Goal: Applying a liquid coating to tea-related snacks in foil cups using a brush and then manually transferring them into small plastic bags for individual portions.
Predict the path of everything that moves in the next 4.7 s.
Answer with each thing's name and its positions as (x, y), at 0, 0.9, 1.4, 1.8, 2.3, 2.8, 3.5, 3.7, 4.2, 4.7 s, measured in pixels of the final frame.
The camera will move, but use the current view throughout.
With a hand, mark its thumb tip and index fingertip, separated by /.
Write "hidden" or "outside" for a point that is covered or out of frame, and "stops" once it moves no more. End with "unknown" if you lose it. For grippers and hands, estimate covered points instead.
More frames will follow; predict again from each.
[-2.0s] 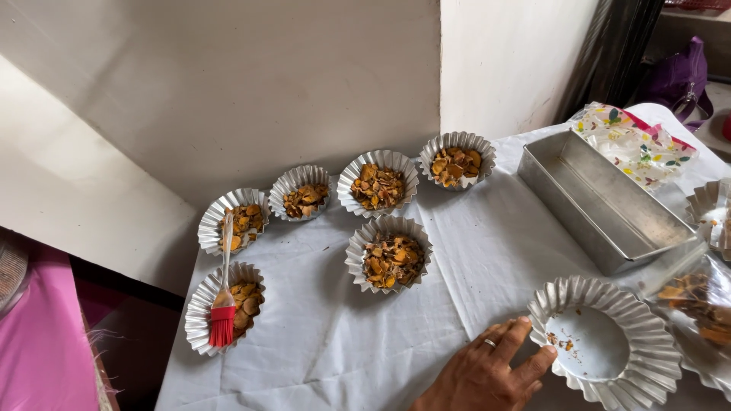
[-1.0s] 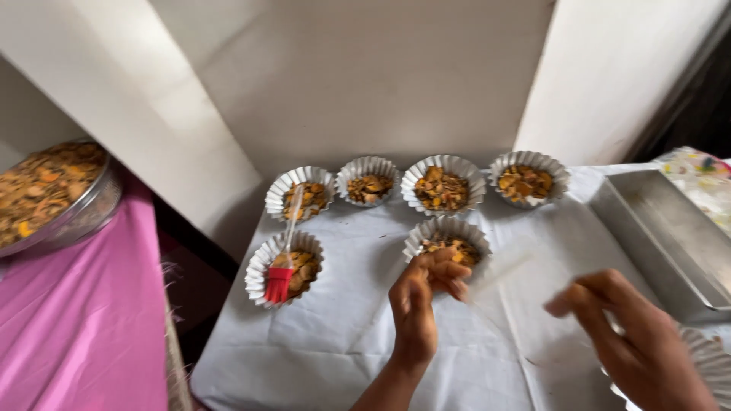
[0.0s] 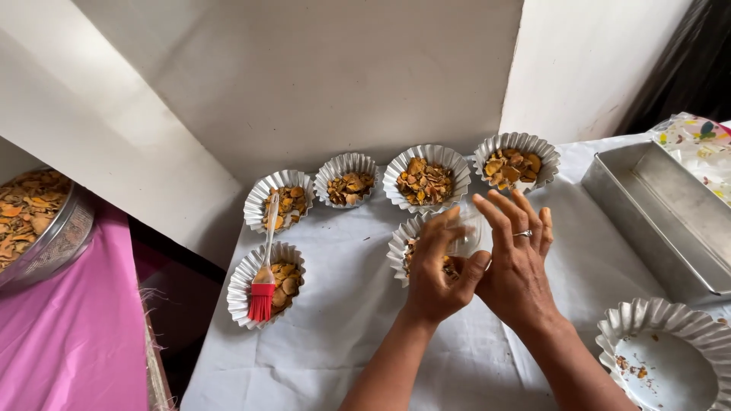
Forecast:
small clear plastic bag: (468, 232) (470, 229) (466, 233) (463, 234) (456, 240) (472, 232) (471, 231) (467, 229) (467, 231) (462, 235)
fluted metal tart tin: (425, 251) (425, 251) (425, 251) (425, 251) (425, 251) (425, 251) (435, 253) (434, 265) stops
bunch of dried orange-brown slices: (432, 260) (443, 258) (444, 258) (438, 262) (437, 250) (445, 261) (448, 263) (448, 273) (450, 273) (438, 237)
left hand: (484, 251)/(468, 230) (442, 261)/(423, 245) (441, 266)/(431, 252) (441, 232)/(434, 226) (452, 228)/(442, 213) (434, 228)/(430, 206) (452, 266)/(435, 252) (452, 278)/(433, 260) (453, 266)/(437, 260) (443, 235)/(435, 233)
right hand: (462, 261)/(478, 197) (469, 255)/(479, 199) (469, 261)/(472, 206) (467, 263)/(472, 206) (459, 270)/(463, 207) (462, 255)/(485, 196) (462, 257)/(484, 194) (461, 261)/(478, 198) (465, 261)/(472, 199) (457, 269)/(464, 208)

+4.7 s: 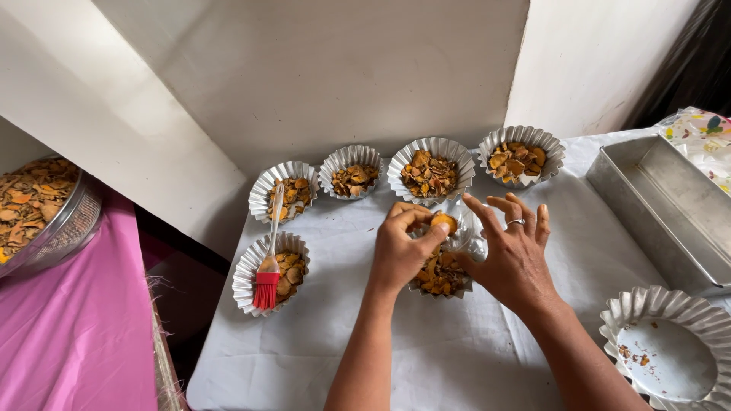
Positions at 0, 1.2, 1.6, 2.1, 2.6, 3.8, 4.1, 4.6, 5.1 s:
small clear plastic bag: (465, 226) (473, 220) (468, 230) (456, 237) (454, 241) (491, 217) (483, 223) (477, 226) (466, 229)
bunch of dried orange-brown slices: (442, 226) (444, 254) (429, 239) (432, 233) (441, 240) (450, 257) (450, 258) (430, 235) (434, 223)
left hand: (446, 225)/(438, 223) (432, 270)/(430, 249) (435, 235)/(435, 229) (449, 225)/(447, 213) (428, 240)/(449, 222) (459, 268)/(449, 235) (451, 271)/(442, 247) (442, 235)/(436, 233) (450, 228)/(444, 219)
right hand: (460, 261)/(467, 199) (456, 252)/(484, 188) (463, 259)/(474, 196) (453, 269)/(461, 206) (454, 269)/(460, 207) (461, 237)/(506, 180) (457, 245)/(493, 190) (467, 254)/(483, 193) (452, 262)/(467, 197)

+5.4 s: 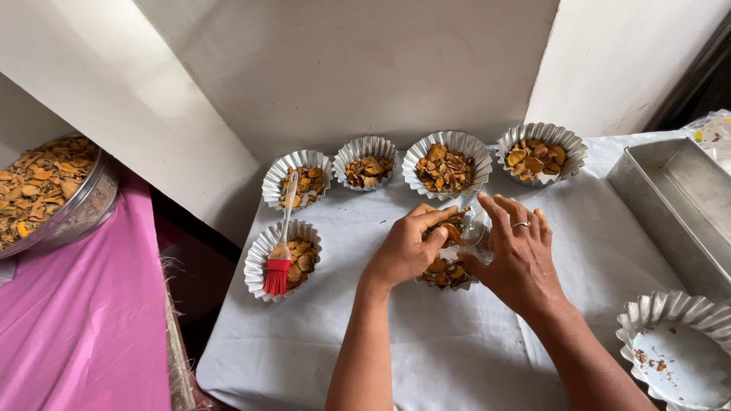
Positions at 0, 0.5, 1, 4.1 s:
bunch of dried orange-brown slices: (452, 231) (468, 235) (473, 229) (478, 230)
left hand: (445, 229)/(456, 211) (463, 217)/(466, 216) (476, 224)/(469, 235) (462, 223)/(464, 223)
right hand: (467, 262)/(483, 197) (462, 264)/(476, 198) (462, 252)/(489, 192) outside

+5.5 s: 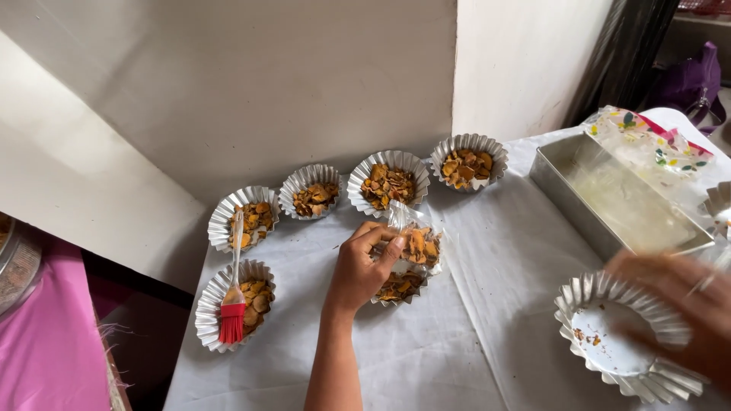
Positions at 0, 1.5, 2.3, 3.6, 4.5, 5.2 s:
small clear plastic bag: (416, 240) (425, 237) (427, 235) (444, 221) (427, 232) (424, 237)
bunch of dried orange-brown slices: (418, 245) (423, 240) (424, 241) (418, 265) (390, 232) (400, 231)
left hand: (401, 241)/(407, 236) (429, 258)/(417, 235) (407, 233)/(414, 216) (415, 271)/(405, 245) (402, 224)/(391, 216) (413, 225)/(403, 212)
right hand: (613, 328)/(615, 269) (412, 258)/(443, 199) (417, 252)/(439, 200) (438, 243)/(456, 185) (433, 263)/(434, 197) (427, 269)/(429, 202)

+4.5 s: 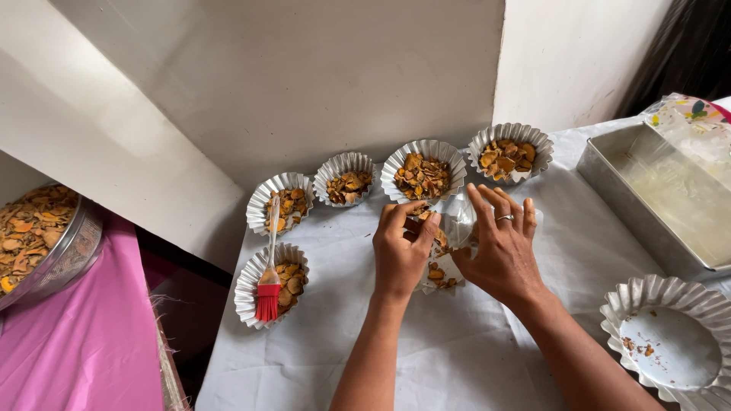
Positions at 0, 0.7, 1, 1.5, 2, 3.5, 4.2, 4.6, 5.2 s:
small clear plastic bag: (460, 223) (457, 228) (459, 226) (463, 225) (483, 212) (482, 214) (478, 214) (478, 213) (469, 217)
bunch of dried orange-brown slices: (423, 221) (433, 221) (452, 227) (463, 227) (483, 216) (481, 216) (480, 216) (479, 215) (468, 218)
left hand: (435, 214)/(424, 205) (447, 215)/(436, 201) (441, 214)/(444, 209) (439, 219)/(455, 209) (433, 266)/(441, 257) (442, 251)/(454, 239) (451, 265)/(449, 258) (454, 267)/(454, 263) (436, 230)/(432, 224)
right hand: (465, 255)/(470, 187) (459, 260)/(463, 193) (457, 257)/(468, 189) (454, 247)/(474, 185) (468, 236)/(499, 173) (463, 235)/(496, 173) (463, 236)/(494, 173) (464, 235)/(493, 174) (463, 244)/(478, 181)

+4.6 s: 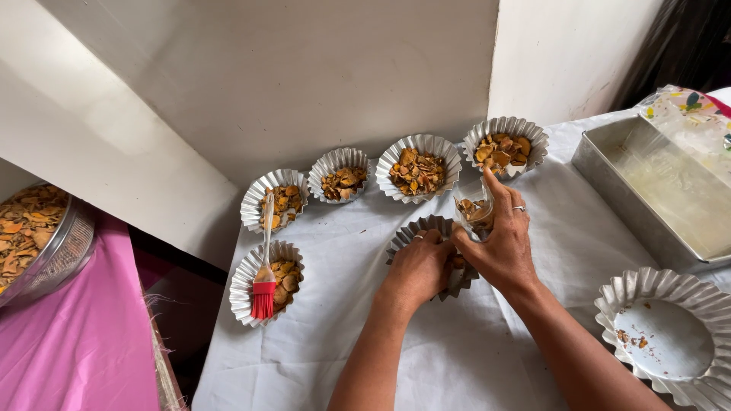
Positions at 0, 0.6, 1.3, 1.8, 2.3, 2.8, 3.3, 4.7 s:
small clear plastic bag: (473, 210) (464, 214) (453, 228) (455, 225) (461, 214) (431, 213) (477, 195) (480, 197)
bunch of dried orange-brown slices: (474, 212) (463, 216) (456, 233) (459, 230) (459, 213) (432, 217) (477, 201) (481, 203)
left hand: (450, 265)/(450, 261) (431, 228)/(427, 222) (436, 215)/(435, 211) (441, 226)/(449, 214) (436, 233)/(416, 188) (371, 202)/(367, 180) (424, 265)/(424, 254) (440, 260)/(432, 243)
right hand: (459, 233)/(488, 171) (458, 242)/(473, 178) (446, 254)/(454, 189) (447, 247)/(458, 186) (450, 240)/(476, 172) (403, 236)/(435, 173) (443, 211)/(497, 151) (446, 212)/(498, 155)

